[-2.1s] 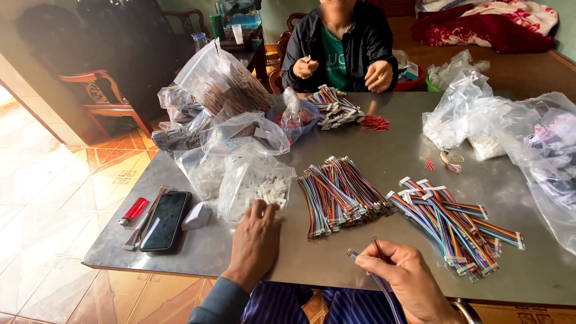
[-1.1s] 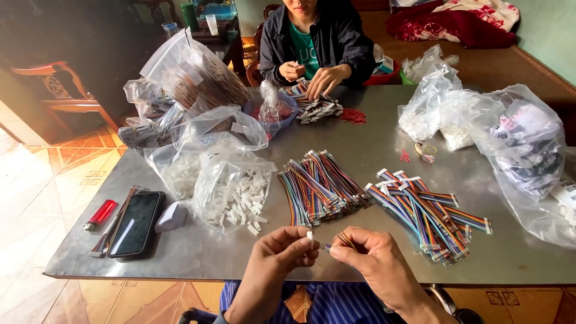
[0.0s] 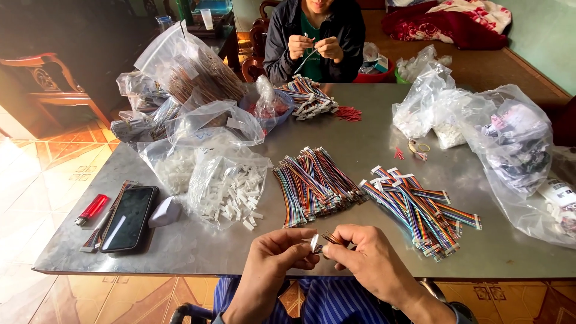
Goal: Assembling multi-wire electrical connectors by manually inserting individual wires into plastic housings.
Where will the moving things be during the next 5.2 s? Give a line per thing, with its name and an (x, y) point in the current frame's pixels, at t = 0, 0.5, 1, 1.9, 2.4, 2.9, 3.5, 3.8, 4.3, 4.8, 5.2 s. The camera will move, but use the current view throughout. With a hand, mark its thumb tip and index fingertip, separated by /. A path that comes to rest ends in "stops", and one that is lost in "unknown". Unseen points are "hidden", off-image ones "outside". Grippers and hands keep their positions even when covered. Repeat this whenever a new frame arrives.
rainbow ribbon cable: (335, 242) (361, 270) (358, 271) (351, 261) (337, 244) (334, 243) (350, 281) (348, 252) (317, 239) (323, 244) (319, 254)
white plastic connector housing: (315, 242) (314, 240) (313, 240) (315, 239) (317, 236) (313, 230) (320, 237) (338, 202) (307, 179) (316, 184) (312, 198)
left hand: (312, 245)/(318, 234) (313, 243)/(316, 232) (310, 242)/(315, 230) (313, 242)/(315, 231) (314, 236)/(317, 248) (309, 230)/(308, 250) (316, 236)/(312, 254) (345, 277)/(347, 271) (330, 273)/(327, 287) (331, 275)/(328, 291) (330, 288)/(332, 297)
right hand: (325, 248)/(337, 261) (322, 247)/(334, 257) (319, 243)/(329, 257) (321, 243)/(323, 257) (319, 243)/(326, 259) (317, 243)/(323, 255) (321, 249)/(328, 264) (339, 216)/(332, 221) (319, 266)/(316, 260) (317, 267)/(318, 265) (322, 255)/(325, 259)

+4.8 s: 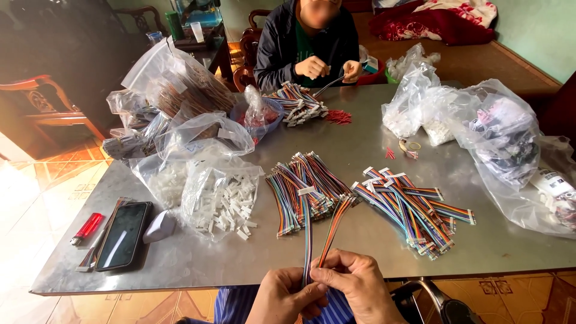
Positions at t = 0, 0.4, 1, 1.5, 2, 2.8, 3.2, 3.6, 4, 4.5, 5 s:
rainbow ribbon cable: (316, 250) (313, 261) (323, 284) (313, 301) (327, 295) (348, 297) (339, 293) (339, 291) (343, 291) stops
white plastic connector housing: (306, 190) (303, 204) (302, 238) (279, 267) (287, 269) (299, 274) (305, 258) (307, 258) (310, 258) stops
left hand: (325, 281)/(323, 298) (325, 294)/(327, 303) (318, 301)/(306, 287) (309, 263)/(301, 266) (304, 260)/(291, 272) (302, 263)/(304, 258) (300, 254)/(305, 248) (302, 253)/(306, 248) (305, 255)/(310, 247) (310, 265)/(312, 249) (309, 264)/(313, 248)
right hand: (311, 273)/(312, 271) (315, 261)/(318, 265) (318, 252)/(328, 265) (304, 273)/(319, 283) (307, 270)/(308, 278) (323, 254)/(328, 266) (319, 258)/(319, 269) (319, 257)/(320, 268) (323, 256)/(326, 267) stops

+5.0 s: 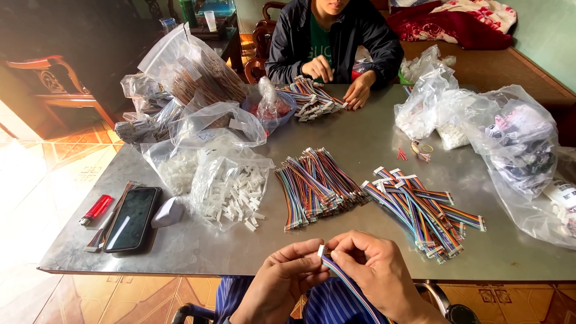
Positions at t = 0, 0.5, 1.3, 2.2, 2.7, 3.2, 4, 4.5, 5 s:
rainbow ribbon cable: (353, 286) (356, 289) (340, 256) (330, 254) (328, 258) (398, 223) hidden hidden hidden
white plastic connector housing: (321, 251) (324, 254) (320, 240) (315, 237) (313, 242) (366, 189) hidden hidden hidden
rainbow ribbon cable: hidden hidden hidden hidden hidden hidden (322, 182) (334, 175) (320, 209)
left hand: (318, 260)/(322, 244) (323, 262)/(324, 248) (320, 248)/(320, 236) (311, 236)/(319, 240) (312, 241)/(313, 249) (305, 230)/(303, 221) (322, 237)/(318, 211) (324, 214)/(322, 216) (321, 244)/(320, 254)
right hand: (336, 251)/(336, 263) (337, 255)/(341, 268) (332, 243)/(328, 252) (323, 242)/(327, 255) (319, 244)/(323, 259) (380, 203)/(381, 211) (329, 177)/(334, 184) (339, 208)/(340, 207) (318, 243)/(316, 245)

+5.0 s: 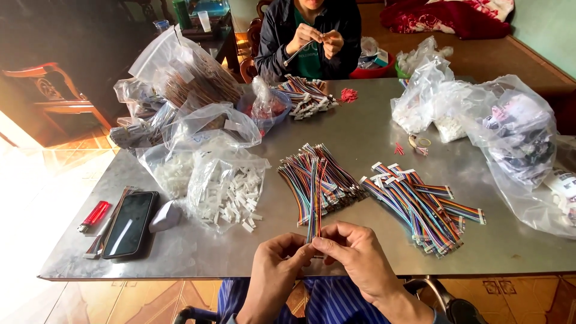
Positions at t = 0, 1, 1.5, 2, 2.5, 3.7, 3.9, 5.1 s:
rainbow ribbon cable: (315, 207) (329, 259) (329, 273) (327, 290) (336, 291) (352, 272) (356, 270) (331, 239)
left hand: (317, 243)/(316, 253) (324, 293)/(318, 296) (312, 262)/(309, 256) (312, 249)/(305, 255) (313, 255)/(303, 260) (244, 227)/(248, 229) (247, 231)/(243, 229) (304, 236)/(310, 227)
right hand: (314, 241)/(312, 244) (320, 237)/(323, 236) (310, 248)/(318, 256) (306, 257)/(311, 267) (306, 266)/(321, 272) (322, 248)/(330, 257) (324, 246)/(331, 254) (317, 245)/(323, 257)

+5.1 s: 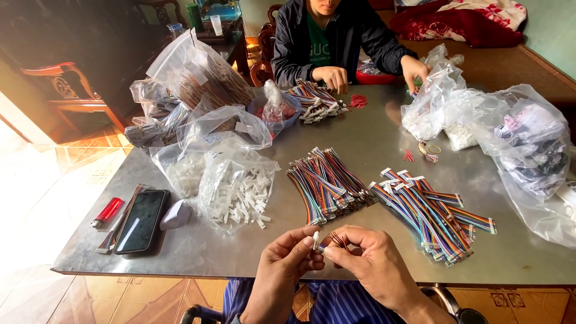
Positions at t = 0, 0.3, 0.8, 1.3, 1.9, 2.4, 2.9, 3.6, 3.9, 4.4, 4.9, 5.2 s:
rainbow ribbon cable: (340, 243) (339, 244) (337, 245) (337, 245) (336, 245) (345, 241) (343, 242) (341, 245) (342, 246) (348, 247) (349, 247) (373, 274)
white plastic connector housing: (316, 239) (317, 240) (316, 241) (316, 239) (319, 240) (309, 239) (313, 242) (318, 242) (319, 247) (322, 251) (325, 252) (328, 249)
left hand: (313, 240)/(319, 230) (314, 241)/(320, 232) (314, 241)/(320, 233) (310, 243)/(318, 249) (319, 243)/(320, 251) (312, 242)/(311, 229) (311, 241)/(316, 229) (315, 242)/(323, 228) (316, 245)/(324, 231) (319, 251)/(327, 235) (321, 249)/(328, 237) (323, 246)/(329, 233)
right hand: (326, 249)/(332, 261) (326, 249)/(329, 260) (327, 251)/(334, 263) (328, 250)/(332, 262) (326, 249)/(331, 263) (331, 247)/(339, 262) (330, 247)/(337, 264) (330, 250)/(342, 266) (331, 251)/(344, 266) (336, 254)/(349, 266) (331, 250)/(342, 264) (332, 248)/(342, 259)

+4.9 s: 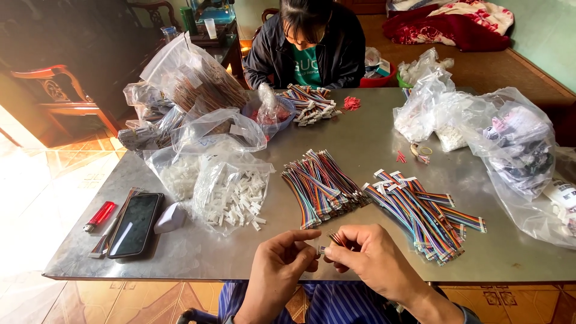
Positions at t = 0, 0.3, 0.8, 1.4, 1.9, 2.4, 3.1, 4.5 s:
rainbow ribbon cable: (342, 246) (365, 272) (350, 252) (346, 246) (333, 241) (353, 243) (323, 234) (332, 267)
white plastic connector housing: (319, 251) (321, 249) (320, 245) (319, 235) (317, 231) (341, 195) (319, 177) (316, 218)
left hand: (314, 248)/(322, 236) (316, 246)/(323, 232) (315, 243)/(323, 233) (311, 237)/(319, 228) (314, 235)/(320, 246) (334, 264)/(334, 251) (324, 267)/(322, 273) (329, 286)/(310, 255)
right hand: (325, 249)/(335, 263) (325, 247)/(335, 257) (322, 243)/(331, 257) (325, 243)/(324, 254) (319, 242)/(320, 254) (341, 210)/(335, 217) (321, 260)/(322, 258) (333, 238)/(338, 243)

